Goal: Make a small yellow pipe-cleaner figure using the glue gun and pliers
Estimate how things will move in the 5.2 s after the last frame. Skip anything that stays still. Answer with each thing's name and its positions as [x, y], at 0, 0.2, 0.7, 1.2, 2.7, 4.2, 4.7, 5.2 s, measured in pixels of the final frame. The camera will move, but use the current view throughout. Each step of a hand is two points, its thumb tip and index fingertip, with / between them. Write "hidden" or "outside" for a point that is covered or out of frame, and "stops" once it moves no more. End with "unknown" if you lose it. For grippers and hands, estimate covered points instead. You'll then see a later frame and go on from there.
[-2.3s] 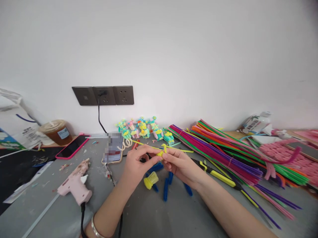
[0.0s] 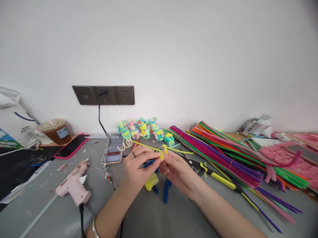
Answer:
left hand: [159, 155]/[162, 157] [159, 155]/[163, 157] [159, 155]/[162, 158] [159, 156]/[163, 157] [158, 156]/[163, 156] [164, 156]/[162, 153] [161, 153]/[153, 151] [163, 157]/[160, 154]
right hand: [162, 154]/[163, 160] [162, 154]/[163, 160] [163, 153]/[164, 162] [163, 154]/[164, 162] [163, 152]/[165, 159] [163, 152]/[164, 158] [161, 154]/[162, 161] [165, 159]/[165, 161]

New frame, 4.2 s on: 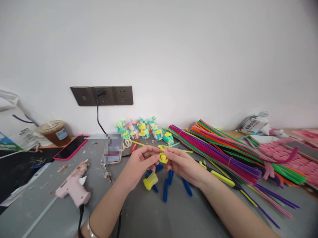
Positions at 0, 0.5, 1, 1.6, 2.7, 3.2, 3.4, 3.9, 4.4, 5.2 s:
coiled yellow pipe cleaner: [163, 157] [159, 154] [162, 158] [162, 156] [164, 157] [164, 154] [164, 153] [163, 152] [165, 166] [167, 170]
left hand: [162, 155]/[161, 152] [160, 153]/[152, 150] [161, 156]/[159, 154] [163, 158]/[156, 153] [165, 161]/[161, 163] [165, 159]/[159, 163] [162, 158]/[159, 161] [163, 155]/[160, 160] [168, 165]/[161, 172] [167, 167]/[160, 173]
right hand: [162, 151]/[163, 157] [160, 154]/[161, 160] [164, 159]/[164, 160] [163, 154]/[164, 159] [165, 154]/[167, 160] [166, 153]/[168, 160] [166, 152]/[171, 160] [165, 151]/[168, 159] [166, 164]/[167, 166] [167, 164]/[167, 167]

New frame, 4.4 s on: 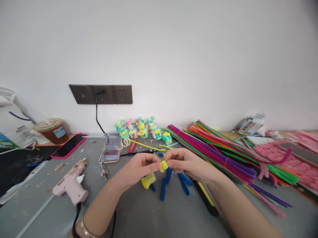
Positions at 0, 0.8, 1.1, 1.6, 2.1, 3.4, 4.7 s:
coiled yellow pipe cleaner: [163, 165] [165, 169] [163, 167] [164, 161] [163, 157] [162, 155] [168, 166]
left hand: [166, 164]/[159, 171] [165, 166]/[158, 172] [163, 161]/[156, 168] [162, 161]/[157, 166] [162, 154]/[158, 162] [162, 155]/[157, 159] [168, 166]/[162, 169]
right hand: [165, 163]/[166, 165] [165, 163]/[165, 166] [165, 166]/[165, 169] [164, 159]/[164, 161] [169, 154]/[164, 157] [164, 153]/[164, 157] [169, 163]/[168, 164]

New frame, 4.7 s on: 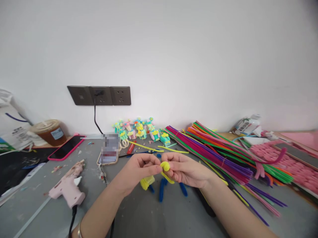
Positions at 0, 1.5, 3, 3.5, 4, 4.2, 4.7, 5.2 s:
coiled yellow pipe cleaner: [165, 167] [156, 151] [161, 155] [160, 154] [161, 153] [163, 150] [165, 148] [165, 146]
yellow pipe-cleaner figure body: [147, 182] [147, 182] [147, 182] [147, 182] [147, 182] [147, 182] [149, 179] [157, 160]
left hand: [166, 167]/[160, 170] [159, 153]/[155, 158] [159, 156]/[159, 150] [158, 154]/[156, 154] [155, 150]/[153, 156] [151, 148]/[148, 155] [149, 188]/[149, 176] [159, 164]/[154, 148]
right hand: [167, 164]/[166, 165] [162, 149]/[160, 155] [164, 152]/[163, 154] [163, 152]/[163, 154] [164, 150]/[164, 153] [167, 147]/[167, 151] [169, 144]/[169, 149] [169, 143]/[169, 148]

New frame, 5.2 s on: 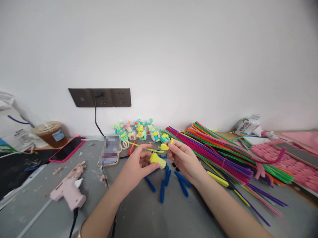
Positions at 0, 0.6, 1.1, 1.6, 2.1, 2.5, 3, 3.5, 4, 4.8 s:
yellow pipe-cleaner figure body: [158, 161] [150, 152] [152, 152] [152, 153] [154, 156] [155, 156] [156, 154] [152, 156] [153, 156] [160, 159]
left hand: [160, 164]/[154, 149] [152, 148]/[149, 149] [151, 150]/[154, 148] [151, 149]/[160, 149] [156, 155]/[164, 150] [162, 161]/[152, 151] [162, 161]/[148, 152] [163, 163]/[149, 154] [161, 161]/[160, 154] [163, 159]/[165, 157]

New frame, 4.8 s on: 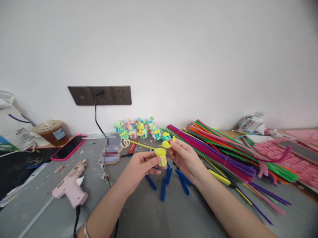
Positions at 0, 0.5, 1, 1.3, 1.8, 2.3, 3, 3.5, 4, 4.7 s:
coiled yellow pipe cleaner: [166, 144] [165, 147] [164, 149] [164, 149] [163, 148] [163, 148] [164, 149] [163, 149] [161, 152] [160, 151]
yellow pipe-cleaner figure body: [161, 157] [164, 161] [164, 161] [164, 161] [164, 160] [163, 160] [163, 160] [160, 174] [160, 172] [160, 172]
left hand: [164, 157]/[166, 156] [166, 160]/[168, 159] [165, 158]/[169, 158] [164, 157]/[169, 157] [164, 156]/[164, 156] [162, 155]/[157, 153] [163, 156]/[161, 153] [163, 169]/[163, 170] [161, 153]/[160, 157] [154, 148]/[156, 155]
right hand: [171, 142]/[167, 144] [169, 144]/[164, 146] [167, 145]/[165, 150] [167, 145]/[165, 150] [166, 145]/[165, 151] [167, 145]/[164, 148] [168, 145]/[167, 148] [166, 146]/[170, 149] [164, 150]/[167, 154] [164, 150]/[166, 153]

